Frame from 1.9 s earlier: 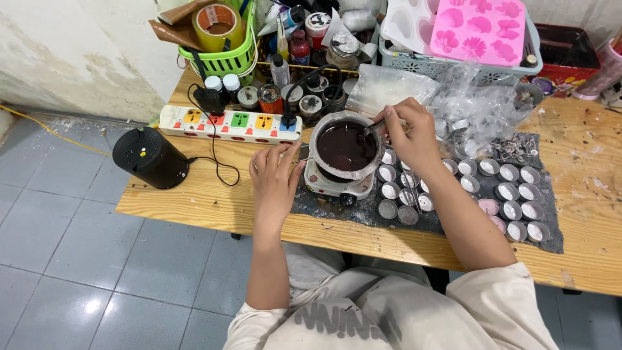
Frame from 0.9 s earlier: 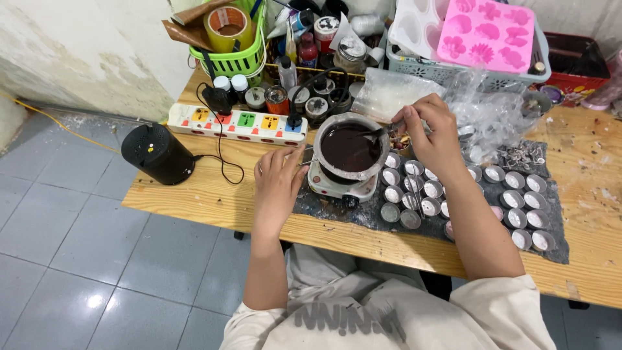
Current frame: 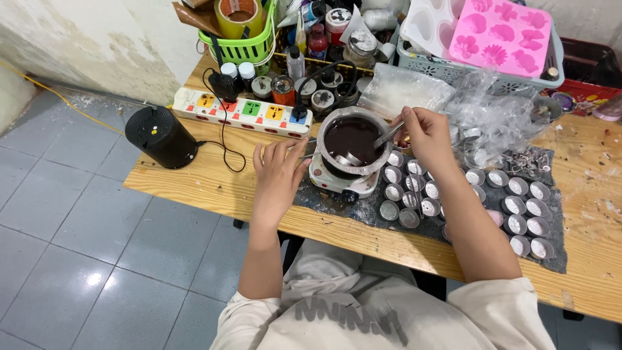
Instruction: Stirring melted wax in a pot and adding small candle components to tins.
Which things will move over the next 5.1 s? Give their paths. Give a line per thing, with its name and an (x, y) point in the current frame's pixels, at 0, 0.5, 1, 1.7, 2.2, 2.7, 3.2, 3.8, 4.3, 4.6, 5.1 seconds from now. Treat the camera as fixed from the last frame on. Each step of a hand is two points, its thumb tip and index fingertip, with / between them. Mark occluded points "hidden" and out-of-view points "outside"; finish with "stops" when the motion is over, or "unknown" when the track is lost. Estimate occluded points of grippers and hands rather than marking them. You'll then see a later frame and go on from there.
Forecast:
metal spoon: (391, 132) (390, 131) (389, 135) (395, 129) (390, 132) (382, 126) (378, 122) (376, 116) (372, 110) (368, 112) (367, 108)
metal tweezers: (417, 194) (417, 194) (417, 194) (417, 194) (417, 194) (417, 194) (417, 194) (420, 190) (445, 162) (405, 147) (402, 147)
left hand: (310, 164)/(305, 138) (309, 163)/(305, 139) (310, 162)/(305, 139) (308, 163)/(305, 139) (310, 162)/(303, 135) (374, 109)/(370, 94) (392, 110)/(383, 113) (386, 97)/(383, 102) (381, 93)/(378, 99) (375, 90)/(370, 94) (371, 87)/(365, 92)
right hand: (404, 109)/(394, 125) (420, 108)/(407, 119) (404, 113)/(392, 127) (413, 109)/(401, 119) (421, 104)/(405, 117) (408, 86)/(397, 103) (400, 82)/(393, 98) (413, 192)/(434, 198) (444, 169)/(438, 171) (412, 155)/(411, 145) (402, 153)/(409, 149)

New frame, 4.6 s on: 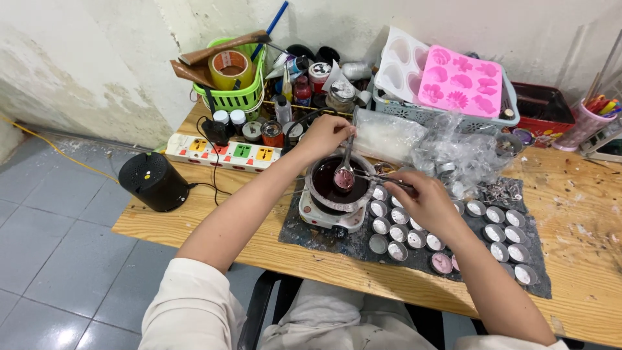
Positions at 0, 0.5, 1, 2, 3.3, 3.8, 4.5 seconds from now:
metal spoon: (349, 149) (347, 145) (341, 143) (334, 142) (337, 134) (337, 135) (339, 148)
metal tweezers: (383, 180) (380, 179) (378, 181) (371, 182) (375, 183) stops
left hand: (354, 129)/(350, 133) (350, 127)/(345, 132) (341, 125)/(337, 131) (335, 126)/(334, 131) (337, 120)/(334, 118) (336, 117)/(331, 115) (347, 138)/(342, 132)
right hand: (390, 186)/(389, 177) (380, 185)/(387, 181) (381, 183)/(384, 180) (367, 185)/(373, 181) (376, 185)/(379, 183) (377, 185)/(380, 182) (377, 181)/(380, 178)

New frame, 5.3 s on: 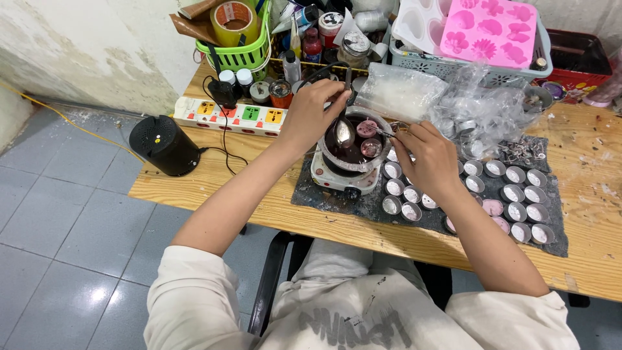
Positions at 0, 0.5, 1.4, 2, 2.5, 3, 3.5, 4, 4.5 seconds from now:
metal spoon: (345, 111) (351, 100) (322, 127) (317, 129) (323, 131) (322, 128) (323, 128) (324, 128) (333, 130)
metal tweezers: (398, 137) (391, 128) (418, 154) (419, 153) (419, 148) (420, 154) (471, 174) (452, 200) (448, 171)
small metal tealight tin: (367, 129) (366, 152) (382, 150) (382, 148) (383, 140) (382, 147) (439, 178) (433, 217) (431, 220)
left hand: (348, 95)/(344, 90) (348, 101)/(345, 93) (325, 124)/(318, 121) (316, 127)/(310, 132) (322, 128)/(314, 132) (323, 128)/(316, 131) (322, 126)/(315, 131) (325, 127)/(316, 134) (332, 128)/(329, 125)
right hand: (395, 140)/(397, 136) (395, 131)/(406, 128) (423, 157)/(426, 153) (425, 157)/(428, 155) (426, 154)/(430, 150) (426, 156)/(430, 153) (496, 189)/(486, 181) (465, 214)/(469, 215) (447, 177)/(458, 179)

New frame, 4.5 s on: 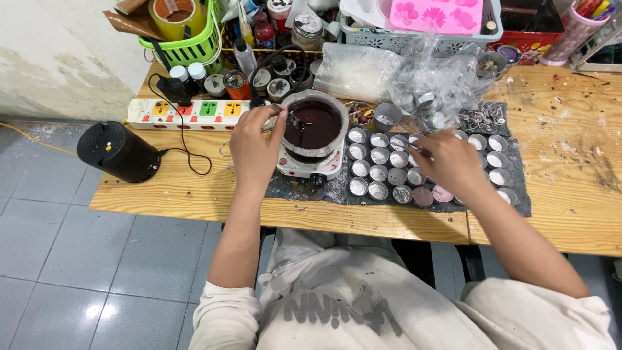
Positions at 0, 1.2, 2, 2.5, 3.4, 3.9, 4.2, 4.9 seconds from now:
metal spoon: (287, 116) (332, 105) (331, 102) (335, 110) (328, 109) (335, 114) (338, 115) (326, 96)
metal tweezers: (410, 146) (394, 164) stops
small metal tealight tin: hidden hidden (295, 141) (299, 142) (301, 141) (302, 141) (308, 139) (310, 125)
left hand: (285, 114)/(282, 111) (270, 150)/(254, 129) (265, 154)/(256, 135) (264, 156)/(256, 136) (263, 156)/(257, 136) (263, 156)/(257, 136) (264, 156)/(256, 136) (340, 80)/(338, 79)
right hand: (411, 152)/(422, 152) (343, 98)/(345, 98) (338, 103)/(338, 100) (351, 83)/(343, 98) (336, 99)/(333, 104) (351, 83)/(343, 99) (356, 80)/(349, 97) (340, 45)/(336, 65)

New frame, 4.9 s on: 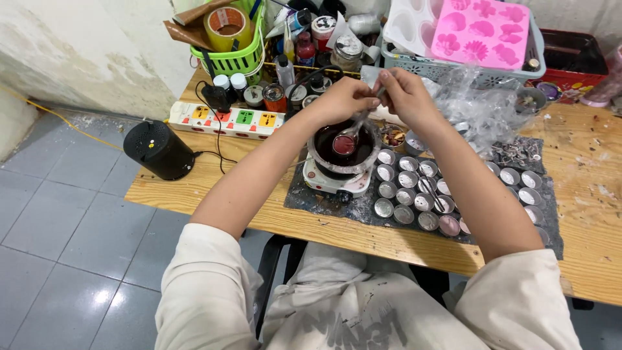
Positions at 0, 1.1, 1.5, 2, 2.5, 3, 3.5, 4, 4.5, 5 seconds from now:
metal spoon: (362, 119) (360, 109) (354, 110) (351, 108) (349, 104) (343, 97) (341, 102) (338, 107) (324, 111) (318, 101)
metal tweezers: (433, 195) (429, 179) (389, 142) (373, 137) (377, 133) (380, 129) (373, 129) (369, 134) (370, 128) (361, 118)
small metal tealight tin: (343, 145) (347, 142) (347, 143) (349, 139) (353, 135) (354, 134) (357, 153) (353, 139) (353, 129) (347, 130)
left hand: (377, 104)/(374, 103) (371, 94)/(372, 97) (364, 91)/(364, 96) (360, 89)/(359, 95) (356, 87)/(356, 94) (350, 78)/(350, 85) (347, 84)/(348, 91) (347, 90)/(344, 96) (333, 107)/(325, 106) (322, 109)/(316, 105)
right hand: (383, 72)/(376, 90) (427, 183)/(441, 182) (413, 151)/(412, 138) (393, 150)/(382, 138) (397, 143)/(392, 131) (401, 135)/(394, 124) (392, 133)/(393, 123) (380, 137)/(387, 132) (380, 129)/(388, 127) (371, 122)/(377, 115)

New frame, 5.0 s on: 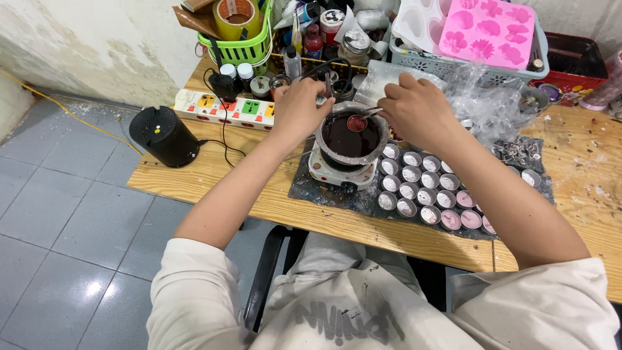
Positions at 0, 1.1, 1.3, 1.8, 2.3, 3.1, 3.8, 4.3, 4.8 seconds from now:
metal spoon: (328, 93) (330, 106) stops
metal tweezers: (374, 111) (412, 145) (413, 146) (414, 146) (414, 144) (515, 144) (558, 186) (561, 198) (562, 200)
small metal tealight tin: (357, 123) (380, 144) (379, 142) (381, 138) (379, 136) (469, 143) (492, 187) stops
left hand: (332, 102)/(326, 98) (313, 159)/(303, 135) (311, 156)/(303, 137) (310, 157)/(303, 138) (313, 161)/(305, 139) (312, 155)/(298, 132) (439, 210)/(443, 190) (435, 228)/(443, 201) (424, 220)/(429, 199)
right hand: (381, 116)/(387, 110) (427, 152)/(428, 146) (427, 151)/(427, 147) (429, 151)/(430, 147) (424, 152)/(425, 147) (524, 157)/(529, 154) (552, 187)/(559, 184) (565, 210)/(575, 209) (437, 226)/(436, 216)

